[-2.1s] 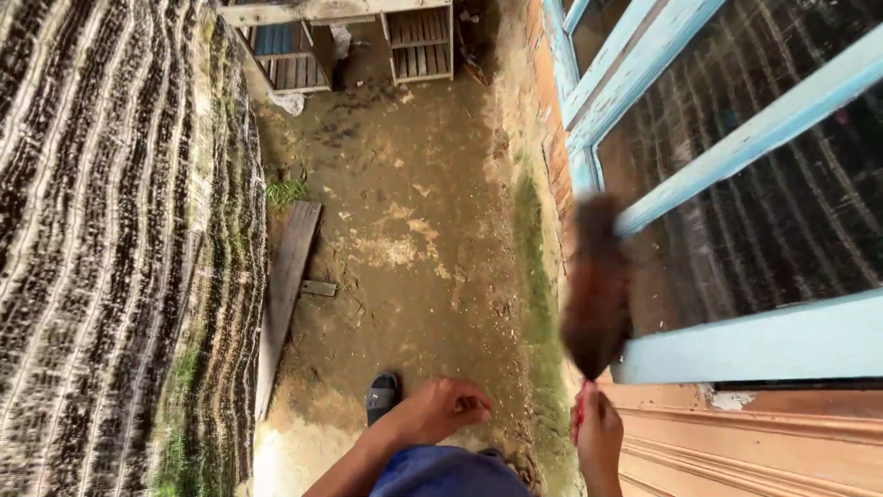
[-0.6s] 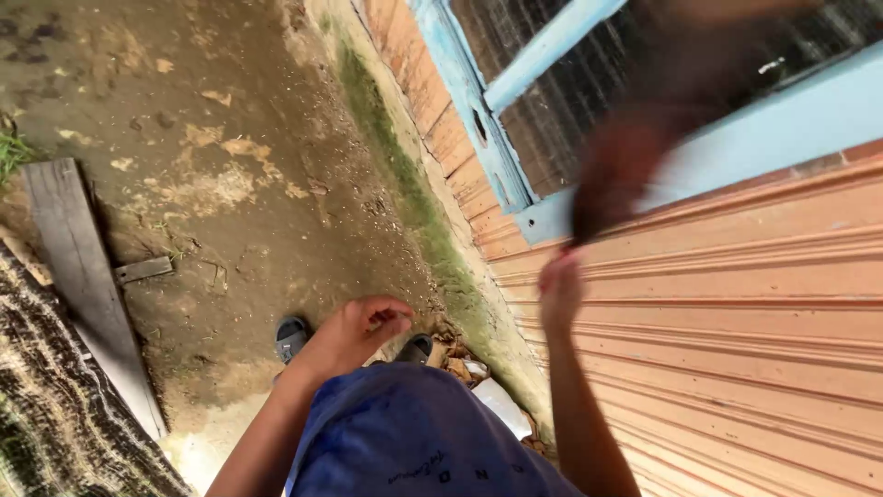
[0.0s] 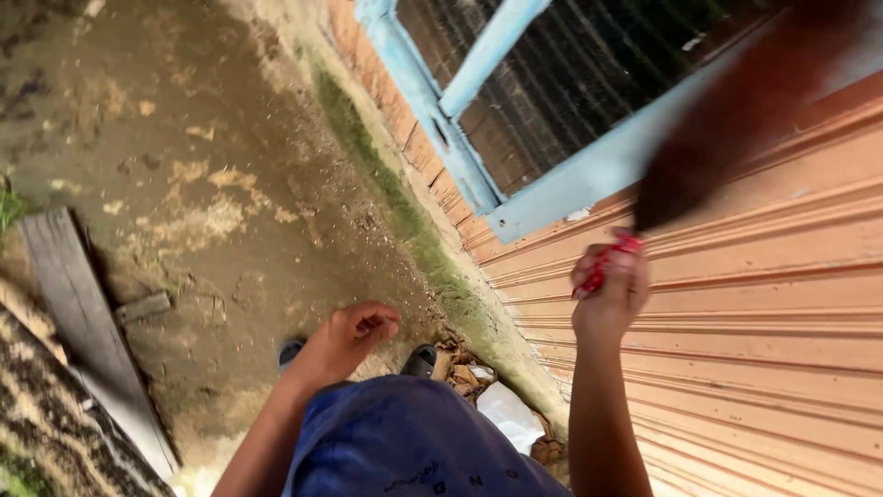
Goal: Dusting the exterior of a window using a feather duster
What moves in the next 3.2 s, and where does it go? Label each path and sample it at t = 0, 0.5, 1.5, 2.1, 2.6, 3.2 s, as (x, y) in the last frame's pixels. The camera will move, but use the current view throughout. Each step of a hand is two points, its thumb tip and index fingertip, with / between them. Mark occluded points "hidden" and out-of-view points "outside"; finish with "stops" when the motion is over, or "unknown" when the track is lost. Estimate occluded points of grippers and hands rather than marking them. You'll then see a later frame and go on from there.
brown feather duster with red handle: (724, 124) (432, 286) outside (330, 223) outside outside
left hand: (394, 324)/(401, 316) (407, 319)/(412, 315) (315, 313)/(322, 315) (188, 316)/(199, 316) (152, 264)/(163, 267) (183, 114)/(192, 118)
right hand: (622, 251)/(619, 230) (461, 330)/(458, 335) (532, 82)/(498, 105) (363, 221)/(362, 225) (361, 20)/(356, 18) outside

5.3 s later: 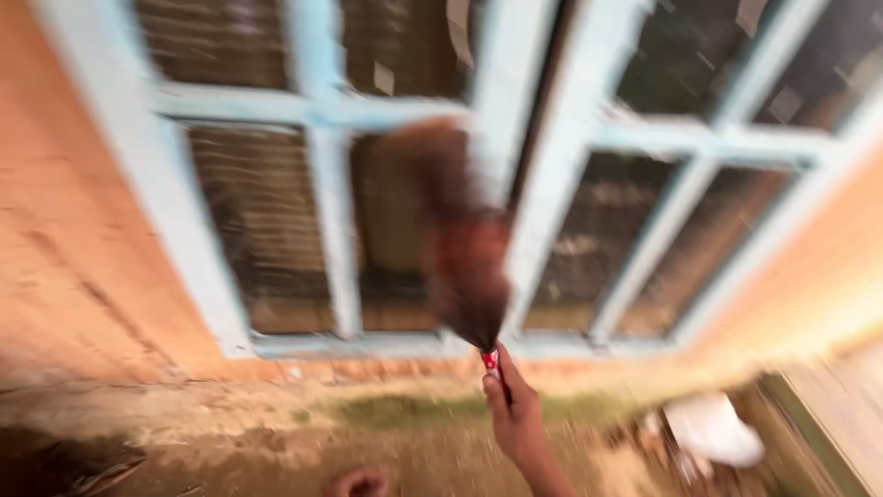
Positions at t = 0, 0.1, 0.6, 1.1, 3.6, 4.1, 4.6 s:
brown feather duster with red handle: (465, 260) (498, 298) (574, 419) (449, 395) hidden (324, 355) (356, 466)
left hand: (386, 482)/(387, 480) (401, 493)/outside outside/(487, 494) outside unknown
right hand: (491, 380)/(498, 346) (531, 419)/(543, 385) outside outside/(384, 472) outside outside outside

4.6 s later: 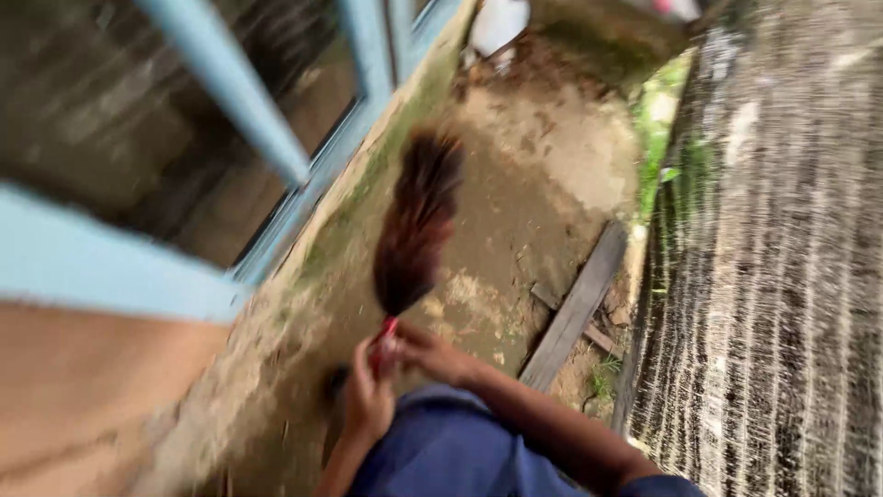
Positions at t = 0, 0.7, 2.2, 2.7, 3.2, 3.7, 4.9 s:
brown feather duster with red handle: (413, 242) (371, 279) (439, 167) (416, 204) (404, 200) (367, 248) (393, 191)
left hand: (387, 358)/(373, 338) (406, 381)/(410, 381) (403, 364)/(409, 363) (401, 372)/(405, 375) (383, 362)/(387, 367) (339, 371)/(341, 377) (398, 349)/(399, 345)
right hand: (392, 342)/(386, 337) (460, 304)/(453, 299) (478, 246)/(475, 222) (479, 282)/(480, 281) (469, 298)/(467, 284) (397, 339)/(400, 352) (401, 280)/(381, 306)

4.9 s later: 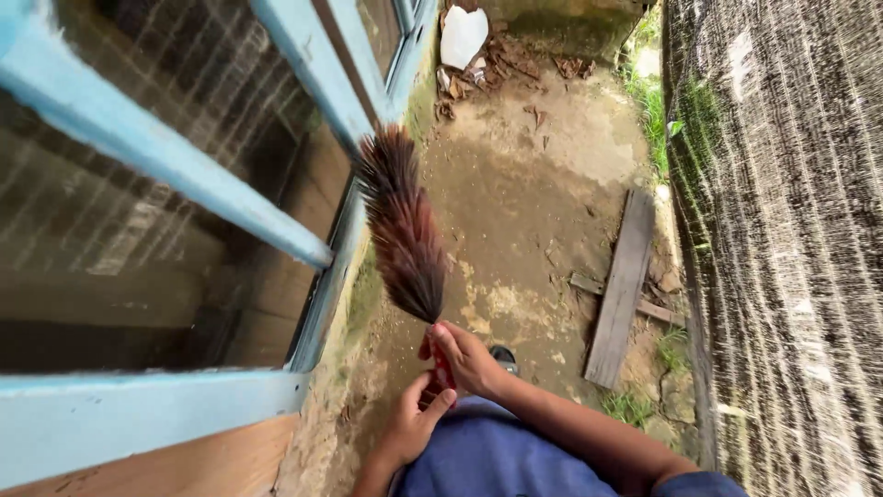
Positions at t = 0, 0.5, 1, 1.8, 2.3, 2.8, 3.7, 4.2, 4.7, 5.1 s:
brown feather duster with red handle: (406, 246) (363, 236) (314, 189) (256, 102) (173, 237) (290, 218) (377, 383) (438, 315) (377, 332) (491, 199)
left hand: (452, 392)/(451, 386) (361, 368)/(344, 346) (373, 320)/(345, 308) (340, 261)/(301, 251) (314, 379)/(270, 381) (349, 338)/(325, 332) (419, 475)/(397, 467) (447, 436)/(428, 417) (423, 414)/(401, 406) (494, 306)/(482, 293)
right hand: (436, 327)/(424, 355) (448, 364)/(425, 352) (506, 337)/(485, 330) (519, 300)/(500, 297) (494, 288)/(476, 286) (505, 305)/(490, 299) (501, 321)/(491, 318) (498, 316)/(489, 312) (516, 318)/(504, 315) (486, 305)/(481, 319)

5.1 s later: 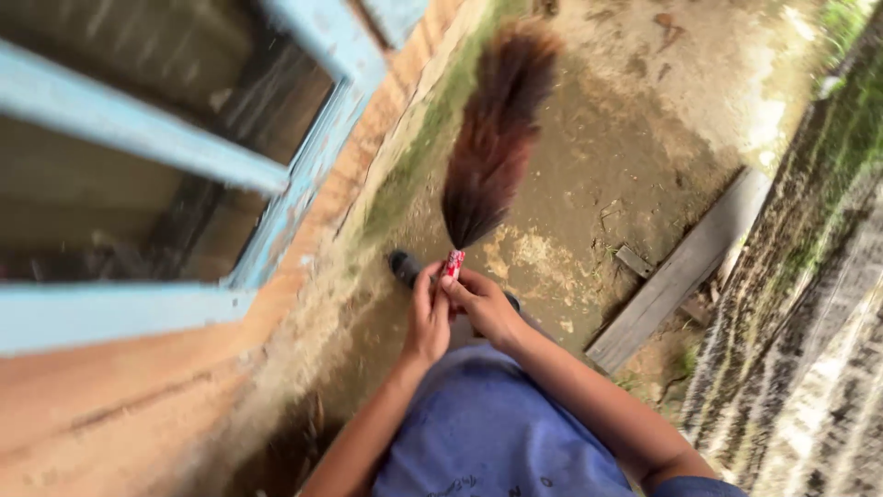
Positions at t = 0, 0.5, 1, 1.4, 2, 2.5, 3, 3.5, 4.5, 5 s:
brown feather duster with red handle: (490, 155) (495, 130) (306, 160) (311, 179) (343, 231) (361, 217) (392, 203) (394, 192) (382, 200) (381, 205)
left hand: (445, 281)/(444, 260) (456, 287)/(446, 252) (394, 280)/(383, 252) (361, 270)/(356, 251) (340, 256)/(347, 248) (300, 245)/(307, 240) (318, 239)/(322, 228) (333, 225)/(334, 212) (333, 246)/(339, 233) (334, 245)/(338, 231)
right hand: (440, 275)/(436, 285) (460, 254)/(461, 264) (401, 243)/(414, 245) (403, 253)/(408, 246) (432, 279)/(449, 281) (448, 280)/(452, 264) (463, 274)/(470, 258) (466, 269)/(473, 250) (462, 269)/(462, 249) (461, 271)/(462, 251)

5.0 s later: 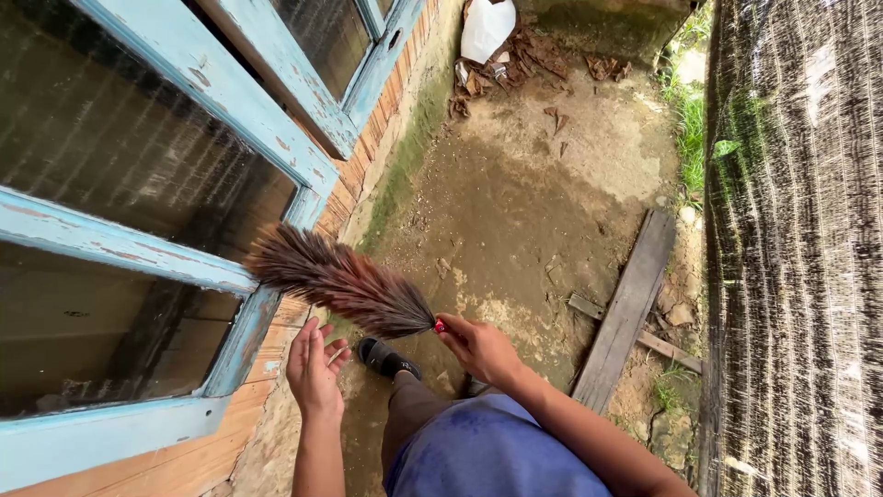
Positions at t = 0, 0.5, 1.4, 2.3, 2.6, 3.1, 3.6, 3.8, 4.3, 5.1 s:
brown feather duster with red handle: (356, 289) (355, 288) (358, 282) (352, 279) (357, 273) (359, 256) (369, 257) (378, 244) (395, 153) (362, 75)
left hand: (316, 334)/(317, 320) (315, 335)/(316, 321) (311, 336)/(312, 323) (311, 339)/(310, 326) (307, 341)/(308, 330) (295, 356)/(295, 345) (310, 338)/(312, 329) (317, 321)/(319, 313) (318, 300)/(326, 283) (351, 272)/(364, 260)
right hand: (442, 335)/(438, 318) (441, 336)/(438, 317) (439, 333)/(436, 315) (439, 332)/(436, 312) (443, 326)/(439, 301) (438, 319)/(437, 297) (443, 319)/(442, 295) (452, 310)/(451, 288) (437, 242)/(435, 251) (372, 171)/(372, 188)

